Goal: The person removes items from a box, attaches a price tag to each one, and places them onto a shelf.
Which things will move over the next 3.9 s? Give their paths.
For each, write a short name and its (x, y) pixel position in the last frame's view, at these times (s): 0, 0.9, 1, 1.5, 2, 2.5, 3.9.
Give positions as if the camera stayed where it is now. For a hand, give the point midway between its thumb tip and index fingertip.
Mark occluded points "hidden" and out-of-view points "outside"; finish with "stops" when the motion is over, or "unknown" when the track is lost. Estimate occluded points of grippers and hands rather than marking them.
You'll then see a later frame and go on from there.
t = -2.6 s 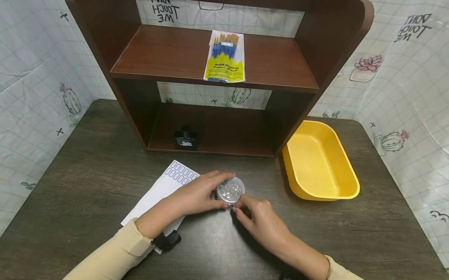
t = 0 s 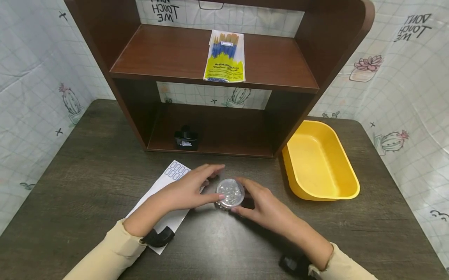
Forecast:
small clear round container of pins: (229, 194) (229, 195) (229, 194) (229, 194) (229, 193) (242, 168) (243, 139)
left hand: (231, 179) (140, 117) (142, 115) (146, 117) stops
right hand: (240, 193) (240, 194) (240, 194) (239, 194) (240, 193) (254, 170) (254, 140)

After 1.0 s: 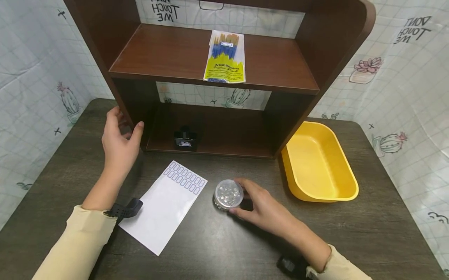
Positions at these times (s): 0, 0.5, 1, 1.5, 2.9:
small clear round container of pins: (228, 195) (228, 195) (228, 194) (242, 169) (242, 140)
right hand: (239, 195) (239, 195) (239, 194) (253, 170) (253, 141)

